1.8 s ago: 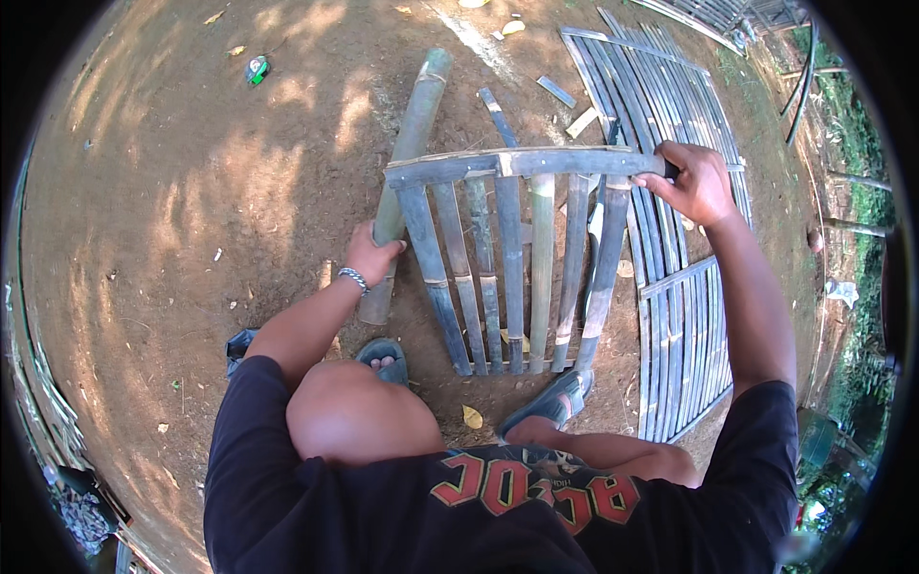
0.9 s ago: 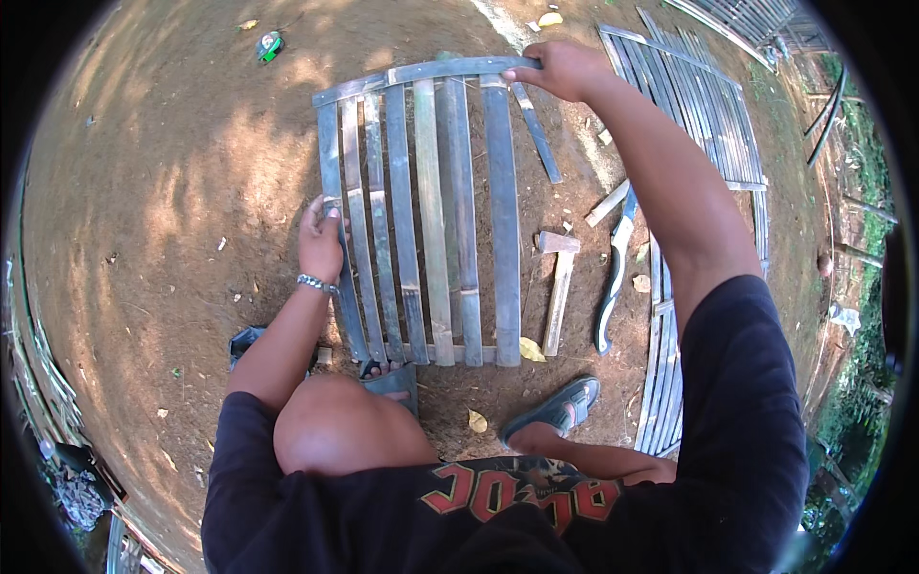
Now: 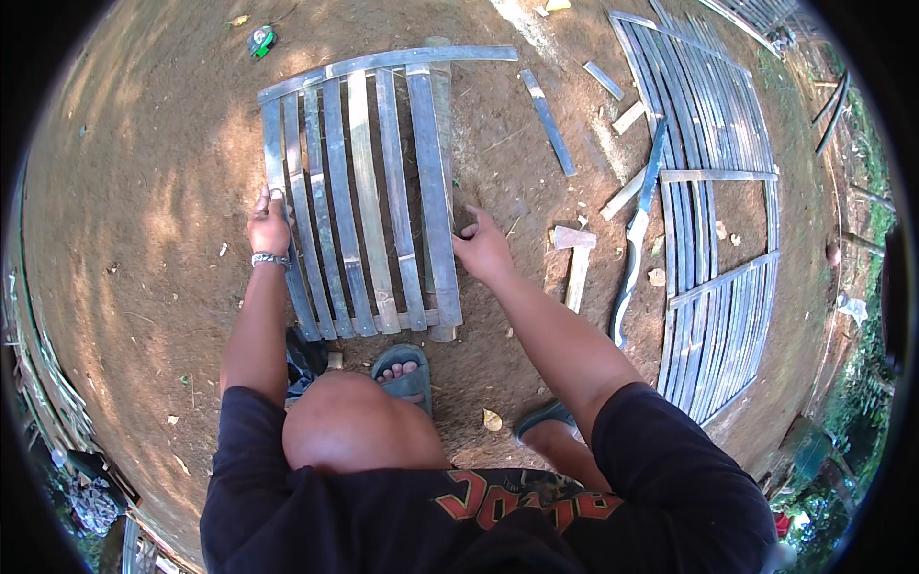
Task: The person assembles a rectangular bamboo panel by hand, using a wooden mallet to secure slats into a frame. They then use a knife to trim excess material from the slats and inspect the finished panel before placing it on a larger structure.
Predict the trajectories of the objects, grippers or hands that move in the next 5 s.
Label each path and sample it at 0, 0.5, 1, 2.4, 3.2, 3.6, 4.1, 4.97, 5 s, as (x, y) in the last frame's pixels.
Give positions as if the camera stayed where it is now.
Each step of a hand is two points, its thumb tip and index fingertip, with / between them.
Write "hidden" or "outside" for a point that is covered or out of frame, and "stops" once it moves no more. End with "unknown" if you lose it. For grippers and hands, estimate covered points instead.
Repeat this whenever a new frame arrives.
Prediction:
small slatted bamboo panel: (362, 198) (406, 188) (438, 195) (436, 191) (430, 186) stops
thick green bamboo log: (442, 189) (474, 191) (474, 170) stops
pruning saw with white and black handle: (640, 218) (640, 218) (640, 218) (640, 218) (637, 221) (641, 238) (513, 165) (533, 188) (533, 186)
left hand: (279, 191)/(275, 183) (312, 177)/(312, 168) (361, 201)/(347, 190) (449, 80)/(433, 53) (441, 72)/(433, 50) (434, 73)/(425, 54) (446, 74)/(433, 57) (464, 66)/(457, 63) (464, 66)/(457, 64)
right hand: (444, 239)/(471, 212) (482, 228)/(490, 205) (523, 222)/(529, 211) (560, 310)/(582, 290) (612, 299)/(634, 290) (622, 323)/(630, 304) (542, 271)/(545, 239) (551, 293)/(553, 263) (551, 294)/(554, 264)

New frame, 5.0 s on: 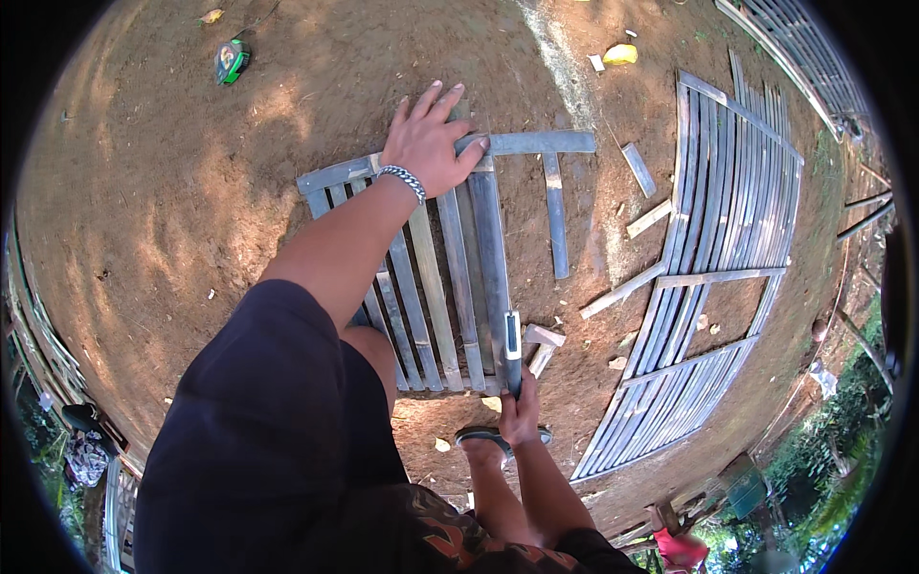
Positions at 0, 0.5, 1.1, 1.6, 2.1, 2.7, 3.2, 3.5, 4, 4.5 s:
pruning saw with white and black handle: (511, 316) (511, 322) (506, 312) (501, 293) (499, 308) (498, 310) (493, 295) (491, 287) (494, 297) (494, 302)
right hand: (505, 391)/(516, 363) (505, 394)/(518, 370) (501, 377)/(514, 361) (498, 365)/(510, 352) (493, 368)/(507, 357) (490, 370)/(505, 360) (484, 367)/(501, 357) stops

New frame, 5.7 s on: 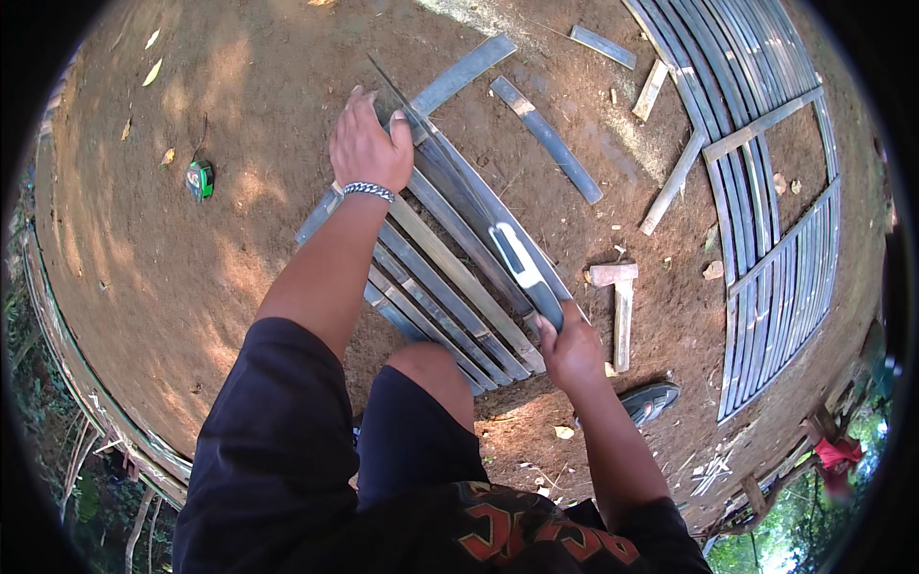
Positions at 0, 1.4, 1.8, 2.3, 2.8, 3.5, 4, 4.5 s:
pruning saw with white and black handle: (503, 234) (534, 279) (486, 222) (524, 263) (477, 215) (486, 215) (499, 246) (493, 222)
left hand: (395, 114)/(378, 98) (396, 119)/(380, 122) stops
right hand: (541, 325)/(564, 312) (550, 346)/(575, 330) (532, 313)/(558, 297) (548, 337)/(571, 326) (528, 318)/(554, 306) (531, 322)/(559, 307) (530, 322)/(556, 313) (529, 328)/(558, 318)

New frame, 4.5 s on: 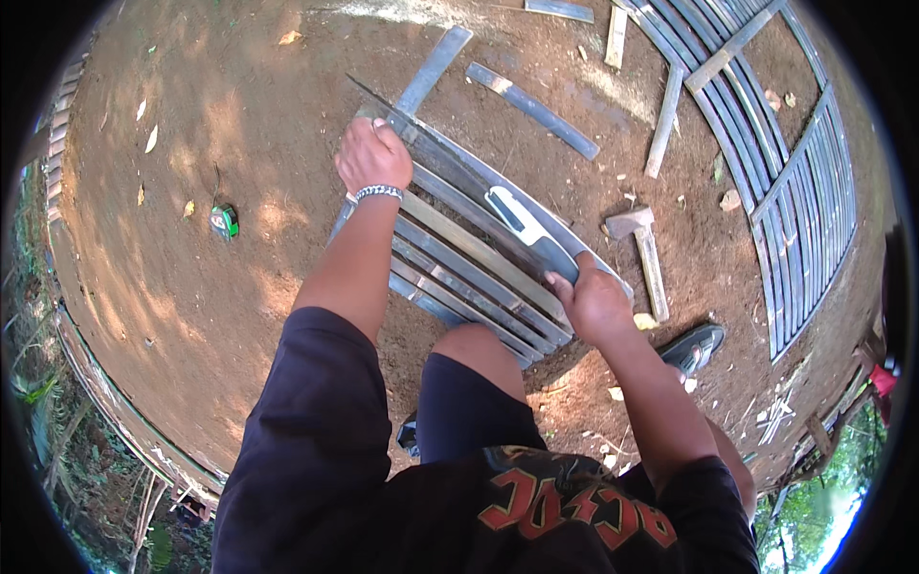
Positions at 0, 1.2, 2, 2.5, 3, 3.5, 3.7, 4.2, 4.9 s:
small slatted bamboo panel: (459, 251) (459, 251) (459, 251) (459, 251) (459, 251) (459, 251) (459, 251) (459, 251) (481, 248)
pruning saw with white and black handle: (500, 198) (529, 227) (584, 140) (566, 132) stops
short bamboo slat offcut: hidden hidden (458, 116) (434, 109) (440, 108) (438, 114) (435, 112) (439, 14) (687, 330)
right hand: (557, 291)/(585, 277) (560, 284)/(589, 275) (621, 217)/(645, 205) (433, 116)/(421, 105) (443, 111)/(439, 116) (441, 109)/(447, 109) (423, 120)/(448, 115) outside/(360, 2) (749, 373)/(766, 342)

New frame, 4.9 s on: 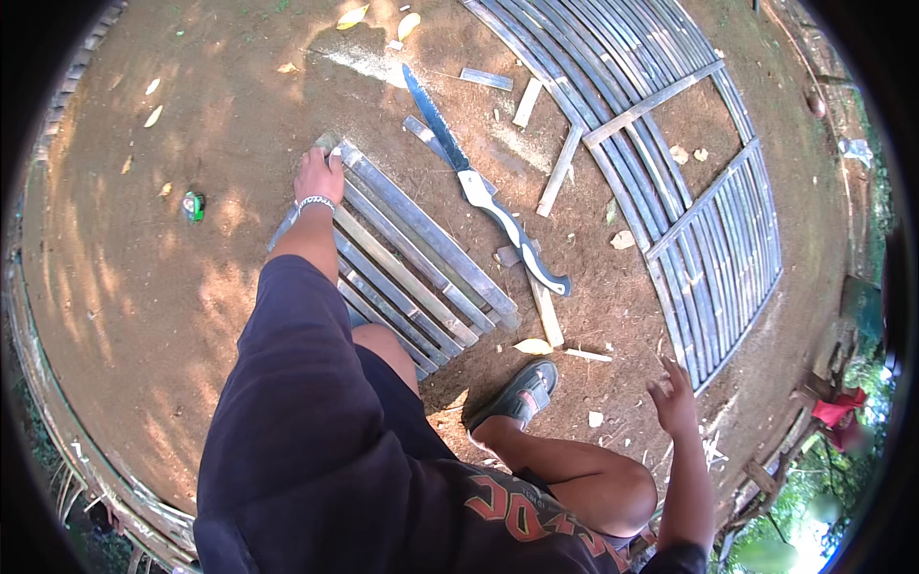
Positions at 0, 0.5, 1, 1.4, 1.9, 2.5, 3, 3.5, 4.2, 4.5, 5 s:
small slatted bamboo panel: (395, 261) (426, 262) (481, 341) (585, 440) (681, 378) (808, 339) (868, 281) (832, 330) hidden hidden hidden
left hand: (334, 154)/(320, 152) (351, 156)/(337, 144) (435, 281)/(407, 242) (353, 499)/(334, 448) (676, 475)/(629, 441) (814, 432)/(769, 405) (875, 357)/(858, 341) (773, 380)/(751, 339) (792, 68)/(772, 76) unknown
right hand: (649, 391)/(665, 363) (671, 446)/(676, 438) (652, 442)/(655, 431) (630, 489)/(621, 472) (718, 472)/(682, 469) (809, 463)/(768, 448) (862, 350)/(841, 347) (850, 364)/(845, 366) unknown

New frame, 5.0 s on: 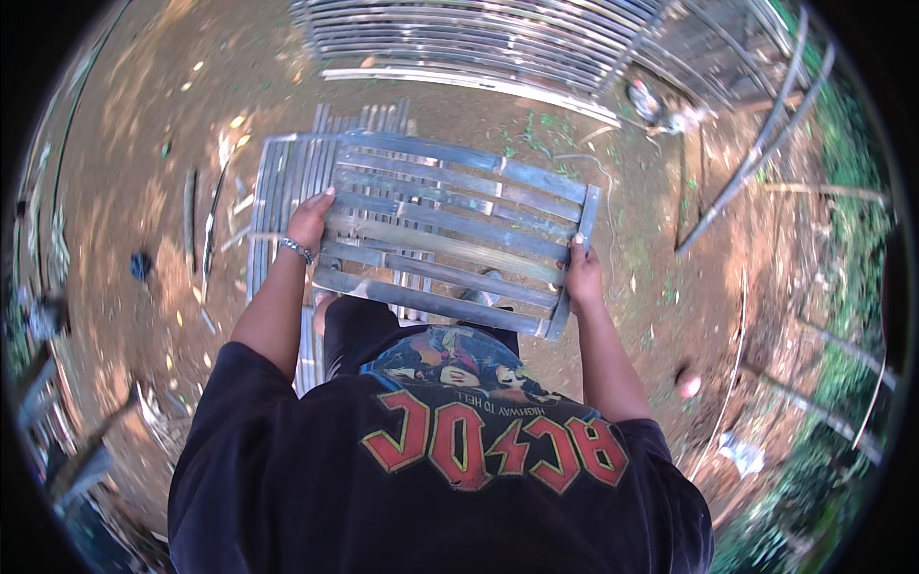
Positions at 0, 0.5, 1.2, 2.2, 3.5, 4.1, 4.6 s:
small slatted bamboo panel: (451, 232) (435, 285) (378, 302) (345, 281) stops
left hand: (330, 194)/(343, 202) (408, 354)/(425, 351) (429, 326)/(429, 327) (385, 305)/(373, 319) (393, 313)/(383, 314) stops
right hand: (577, 237)/(565, 249) (510, 244)/(505, 252) (424, 250)/(432, 233) (400, 263)/(385, 238) (400, 256)/(383, 253) (397, 255)/(382, 253) (383, 253)/(366, 247)

